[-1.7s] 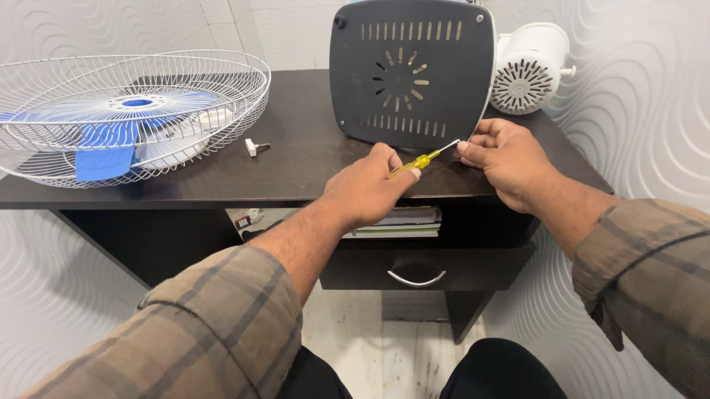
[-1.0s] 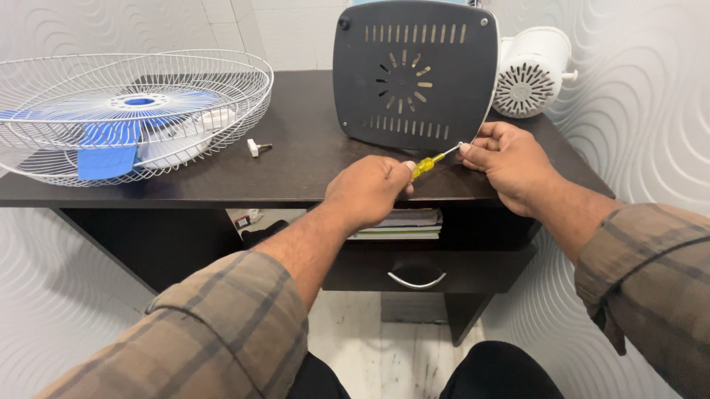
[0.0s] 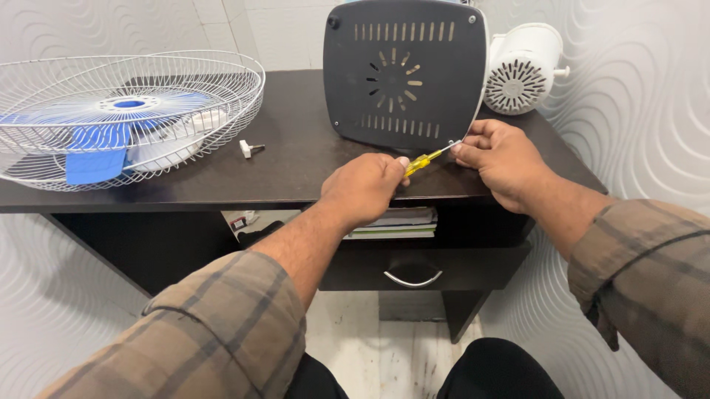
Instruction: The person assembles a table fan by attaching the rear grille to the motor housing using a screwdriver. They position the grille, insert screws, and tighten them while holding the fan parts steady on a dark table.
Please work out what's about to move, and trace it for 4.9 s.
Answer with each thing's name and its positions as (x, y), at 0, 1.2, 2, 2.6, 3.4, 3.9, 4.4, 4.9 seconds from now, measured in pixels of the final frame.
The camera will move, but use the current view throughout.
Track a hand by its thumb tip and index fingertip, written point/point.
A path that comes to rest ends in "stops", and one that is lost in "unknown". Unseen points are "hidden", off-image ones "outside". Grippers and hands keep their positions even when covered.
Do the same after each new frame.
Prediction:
yellow-handled screwdriver: (420, 163) (417, 161) (411, 151) (412, 157) (423, 160) (429, 164) stops
left hand: (404, 160)/(402, 187) (403, 162)/(389, 182) (395, 156)/(387, 167) (397, 165)/(388, 166) (419, 167)/(394, 169) (432, 174)/(407, 163) (425, 159)/(406, 177) (429, 166)/(417, 189)

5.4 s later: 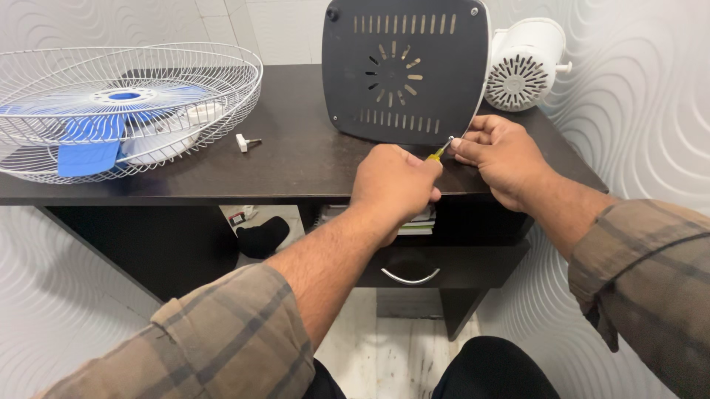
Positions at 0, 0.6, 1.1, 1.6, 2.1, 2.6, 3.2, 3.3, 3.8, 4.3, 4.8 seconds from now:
yellow-handled screwdriver: (433, 157) (426, 161) (429, 161) (424, 163) (429, 165) (325, 151) (332, 155) stops
left hand: (434, 165)/(427, 182) (423, 165)/(420, 186) (426, 169)/(418, 174) (427, 163)/(411, 170) (421, 163)/(427, 186) (328, 154)/(310, 154) (334, 171)/(320, 157) stops
right hand: (456, 143)/(455, 127) (454, 142)/(453, 127) (455, 143)/(453, 127) (455, 143)/(453, 129) (454, 143)/(452, 127) (457, 145)/(461, 124) (448, 146)/(478, 135) (451, 146)/(474, 132) (452, 142)/(469, 141) (456, 138)/(464, 136) (455, 136)/(462, 135)

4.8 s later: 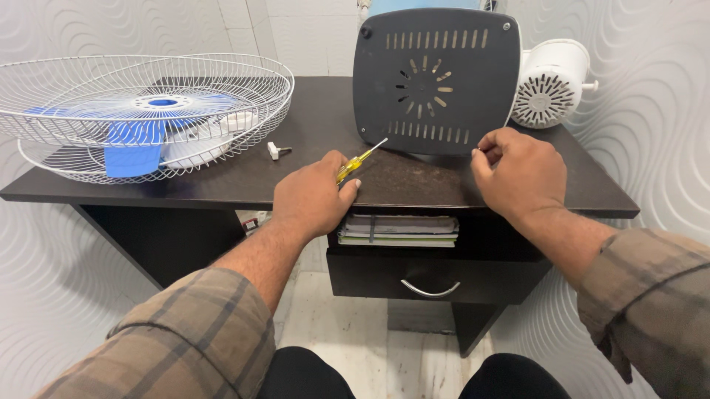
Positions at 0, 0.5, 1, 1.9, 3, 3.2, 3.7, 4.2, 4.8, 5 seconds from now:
yellow-handled screwdriver: (354, 164) (354, 164) (353, 163) (352, 165) (353, 164) (353, 164) (351, 164) (351, 164) (367, 153) (390, 155)
small silver screw: (476, 150) (474, 149) hidden hidden hidden hidden (477, 149) (449, 154) (417, 160) (407, 162)
left hand: (356, 183)/(341, 170) (354, 183)/(339, 169) (355, 183)/(340, 169) (355, 184)/(339, 170) (354, 183)/(339, 169) (354, 183)/(339, 170) (353, 184)/(338, 171) (352, 185)/(337, 171) (379, 165)/(372, 175) (401, 163)/(406, 171)
right hand: (476, 151)/(483, 149) (477, 153)/(478, 151) (479, 155)/(475, 152) (477, 157)/(481, 150) (483, 152)/(472, 152) (475, 160)/(480, 150) (477, 161)/(473, 141) (472, 153)/(468, 150) (418, 159)/(411, 159) (417, 161)/(407, 162)

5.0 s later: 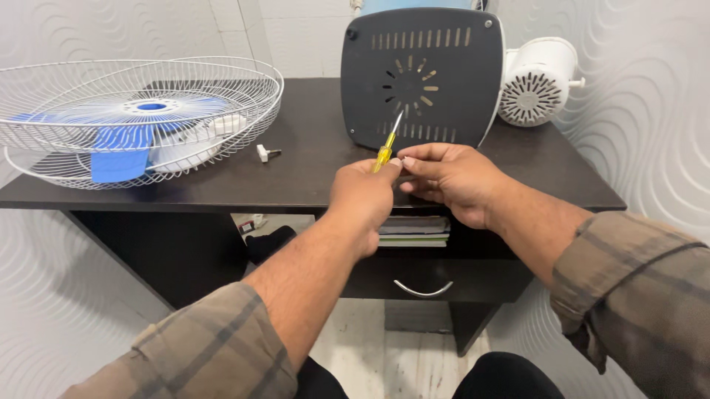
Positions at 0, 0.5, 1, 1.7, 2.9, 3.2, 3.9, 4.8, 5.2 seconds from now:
yellow-handled screwdriver: (384, 154) (383, 155) (281, 160) (262, 176) (256, 164) (257, 165) (254, 173) (327, 179) (390, 184)
small silver screw: (401, 161) (398, 162) hidden hidden hidden hidden hidden (247, 168) (247, 168)
left hand: (394, 162)/(400, 170) (399, 166)/(403, 176) (286, 168)/(279, 170) (268, 187)/(261, 181) (263, 174)/(254, 172) (263, 174)/(254, 172) (258, 184)/(246, 176) (327, 189)/(320, 182) (392, 193)/(384, 185)
right hand: (410, 160)/(401, 161) (405, 161)/(393, 161) (380, 168)/(381, 173) (324, 259)/(305, 181) (324, 259)/(306, 180) (324, 259)/(305, 179) (323, 260)/(306, 182) (369, 254)/(345, 187) (439, 208)/(434, 190)

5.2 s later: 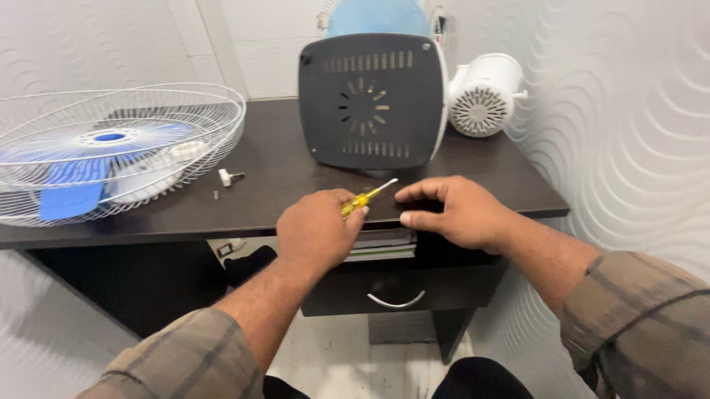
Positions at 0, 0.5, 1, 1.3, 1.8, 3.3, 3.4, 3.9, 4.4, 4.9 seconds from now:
yellow-handled screwdriver: (361, 201) (416, 190) (471, 190) (465, 188) (461, 188) (447, 201) (425, 203) (368, 242) (363, 235) (362, 235)
table fan body with black base: (372, 103) (372, 103) (372, 103) (372, 103) (378, 103) (385, 117) (387, 118) (393, 121) stops
left hand: (363, 210)/(355, 202) (423, 202)/(415, 192) (314, 149)/(292, 135) (314, 159)/(282, 135) (325, 154)/(318, 125) (333, 192)/(327, 169) (334, 192)/(320, 162) (338, 196)/(337, 163) (338, 196)/(332, 162) (338, 198)/(329, 163)
right hand: (410, 221)/(405, 203) (435, 179)/(427, 183) (445, 152)/(455, 171) (431, 150)/(432, 160) (441, 146)/(432, 156) (450, 169)/(437, 176) (425, 174)/(409, 186) (348, 219)/(349, 225) (350, 213)/(358, 221) (347, 211)/(353, 221)

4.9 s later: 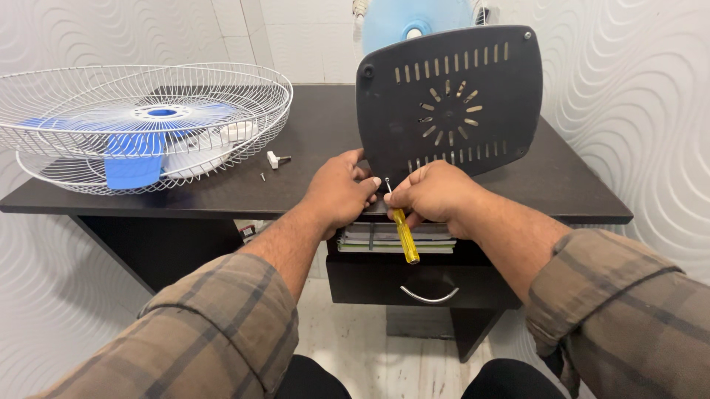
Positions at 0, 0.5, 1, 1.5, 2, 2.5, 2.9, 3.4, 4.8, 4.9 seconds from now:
yellow-handled screwdriver: (401, 223) (408, 219) (409, 214) (403, 216) (394, 218) (370, 216) (360, 208) (354, 203) (360, 192) (359, 194)
table fan body with black base: (450, 107) (453, 108) (452, 109) (444, 111) (444, 111) (434, 110) (438, 111) (435, 108) (438, 105) (439, 103)
left hand: (378, 185)/(368, 149) (376, 183)/(366, 150) (377, 184)/(366, 149) (382, 188)/(365, 188) (403, 225)/(405, 236) (375, 221)/(369, 234) (366, 212)/(357, 231) (357, 197)/(359, 215) (367, 187)/(372, 198) (358, 188)/(365, 197)
right hand: (387, 198)/(392, 208) (394, 193)/(392, 205) (393, 187)/(390, 199) (390, 190)/(386, 200) (386, 188)/(388, 206) (483, 136)/(514, 126) (480, 149)/(479, 148) (475, 152)/(475, 154) stops

